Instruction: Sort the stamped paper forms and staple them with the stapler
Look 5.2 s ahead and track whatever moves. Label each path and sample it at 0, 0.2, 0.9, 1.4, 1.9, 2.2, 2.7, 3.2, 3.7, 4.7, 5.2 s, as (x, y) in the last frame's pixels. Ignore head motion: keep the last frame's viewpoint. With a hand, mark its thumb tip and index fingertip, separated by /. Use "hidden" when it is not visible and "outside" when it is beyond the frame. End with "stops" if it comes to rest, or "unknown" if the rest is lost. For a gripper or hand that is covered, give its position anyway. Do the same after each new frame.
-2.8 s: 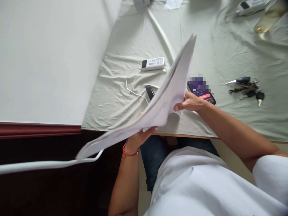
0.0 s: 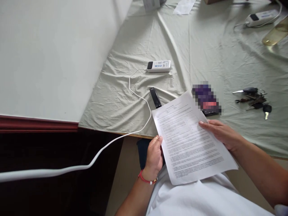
stack of printed paper forms: (191, 137) (193, 138) (193, 137) (188, 131) (187, 132) (185, 132) (183, 134) (182, 136) (181, 136) (189, 143) (174, 121)
black stapler: (155, 98) (155, 98) (155, 98) (155, 98) (155, 98) (155, 98) (155, 98) (155, 103) (155, 104) (151, 88) (151, 88)
left hand: (165, 135)/(166, 137) (166, 135)/(167, 136) (163, 126)/(162, 128) (164, 123)/(161, 128) (164, 128)/(166, 133) (163, 128)/(165, 133) (161, 129)/(164, 136) (161, 130)/(166, 134) (165, 135)/(170, 137) (168, 156)/(182, 158) (159, 135)/(166, 137)
right hand: (197, 124)/(195, 130) (199, 123)/(197, 129) (199, 121)/(197, 127) (195, 118)/(194, 124) (193, 119)/(191, 123) (199, 112)/(197, 106) (145, 80)/(147, 77) (144, 93)/(143, 90) (148, 94)/(144, 93) (196, 89)/(195, 85) (186, 107)/(183, 105)

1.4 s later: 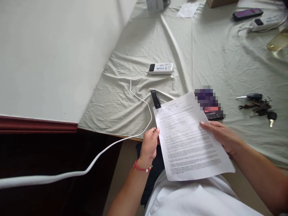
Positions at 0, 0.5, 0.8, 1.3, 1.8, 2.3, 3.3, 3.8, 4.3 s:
stack of printed paper forms: (190, 137) (189, 138) (186, 137) (184, 139) (183, 142) (182, 141) (190, 150) (175, 127) (167, 121)
black stapler: (156, 100) (156, 100) (156, 100) (156, 100) (156, 106) (156, 107) (153, 91) stops
left hand: (165, 127)/(162, 132) (164, 133)/(166, 137) (163, 133)/(165, 137) (162, 134)/(164, 141) (161, 135)/(166, 139) (165, 140)/(170, 142) (168, 163)/(183, 166) (159, 141)/(167, 142) (145, 156)/(151, 154)
right hand: (197, 124)/(196, 129) (195, 125)/(193, 129) (201, 117)/(199, 111) (147, 83)/(149, 79) (145, 95)/(145, 92) (149, 96)/(145, 95) (200, 94)/(198, 90) (188, 112)/(185, 110) (177, 110)/(176, 110)

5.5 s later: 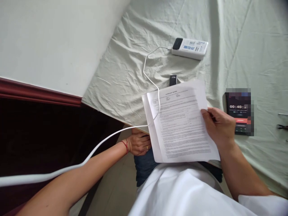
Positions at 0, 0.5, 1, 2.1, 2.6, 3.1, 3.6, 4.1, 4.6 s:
stack of printed paper forms: (181, 123) (188, 121) (179, 125) (177, 125) (179, 124) (179, 124) (180, 129) (188, 134) (192, 141)
blank white paper sheet: hidden hidden hidden (147, 127) (146, 127) (144, 129) (132, 132) (110, 141) (120, 149)
left hand: (147, 149)/(150, 149) (146, 149)/(151, 147) (146, 149)/(149, 149) (152, 139)/(148, 139) (150, 139)/(149, 140) (134, 143)/(135, 141) (114, 149)/(117, 148) (84, 162)/(87, 164) (100, 165)/(104, 160)
right hand: (204, 111)/(202, 115) (213, 109)/(212, 112) (201, 113)/(200, 116) (200, 113)/(199, 116) (199, 113)/(198, 115) (200, 113)/(200, 115) (193, 117)/(195, 116) (200, 118)/(199, 114) (202, 120)/(200, 116)

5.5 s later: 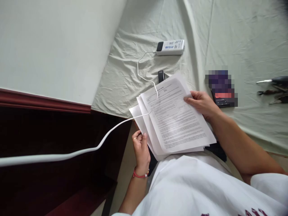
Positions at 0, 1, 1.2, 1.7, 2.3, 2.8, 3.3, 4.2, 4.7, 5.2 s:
stack of printed paper forms: (176, 116) (176, 116) (175, 117) (170, 119) (171, 122) (170, 122) (170, 121) (173, 120) (177, 121) (181, 119)
blank white paper sheet: (139, 121) (138, 131) (129, 138) (132, 153) (132, 152) (133, 158) (130, 154) (116, 155) (106, 156) (137, 140)
left hand: (145, 133)/(141, 132) (137, 142)/(131, 147) (118, 153)/(112, 158) (122, 151)/(117, 154) (120, 150)/(113, 146) (126, 151)/(124, 148) (123, 150)/(117, 153) unknown
right hand: (182, 99)/(181, 99) (180, 102)/(181, 102) (181, 102)/(181, 102) (180, 102)/(182, 101) (177, 108)/(178, 104) (177, 107)/(177, 108) (176, 111)/(174, 108) (175, 113)/(174, 112) (180, 113)/(179, 111) (183, 111)/(181, 108)

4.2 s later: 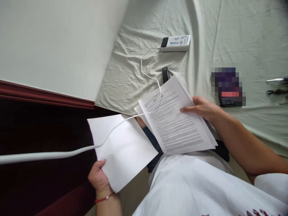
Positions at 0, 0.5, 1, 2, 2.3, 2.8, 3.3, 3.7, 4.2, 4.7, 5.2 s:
stack of printed paper forms: (176, 118) (181, 119) (184, 117) (194, 126) (177, 119) (175, 117) (175, 117) (174, 119) (173, 120) stops
blank white paper sheet: (119, 151) (109, 151) (139, 137) (142, 132) (143, 130) hidden hidden hidden hidden hidden hidden
right hand: (179, 111)/(178, 110) (184, 111)/(183, 109) (187, 109)/(185, 107) (190, 101)/(187, 102) (184, 106)/(180, 102) (184, 107)/(181, 102) (185, 108)/(182, 102) (184, 108)/(181, 104) (184, 103)/(184, 102) (181, 104)/(180, 105) (181, 105)/(181, 106)

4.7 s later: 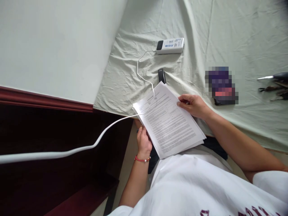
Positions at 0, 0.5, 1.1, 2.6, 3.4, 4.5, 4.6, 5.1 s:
left hand: (148, 124)/(147, 124) (149, 123)/(146, 122) (144, 124)/(145, 126) (143, 125)/(141, 124) (147, 125)/(144, 129) (141, 124)/(141, 124) (139, 124)/(142, 124) (145, 122)/(145, 123)

